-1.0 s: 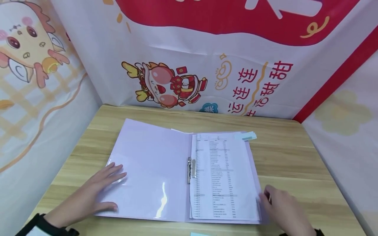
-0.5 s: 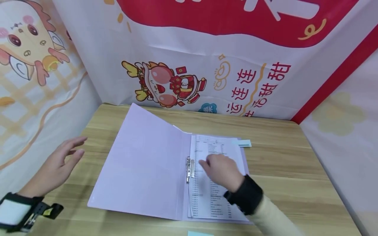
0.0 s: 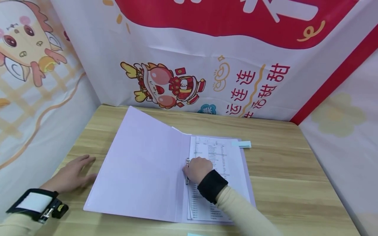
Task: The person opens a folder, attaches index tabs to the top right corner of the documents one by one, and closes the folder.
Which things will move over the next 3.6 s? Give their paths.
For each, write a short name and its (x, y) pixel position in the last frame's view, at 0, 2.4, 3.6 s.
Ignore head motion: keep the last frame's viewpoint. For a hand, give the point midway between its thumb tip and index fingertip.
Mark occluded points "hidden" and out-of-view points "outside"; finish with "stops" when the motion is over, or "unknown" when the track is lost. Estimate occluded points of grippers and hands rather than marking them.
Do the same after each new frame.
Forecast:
lavender document folder: (176, 172) (203, 172) hidden
left hand: (94, 166) (180, 171) unknown
right hand: (186, 171) (224, 155) unknown

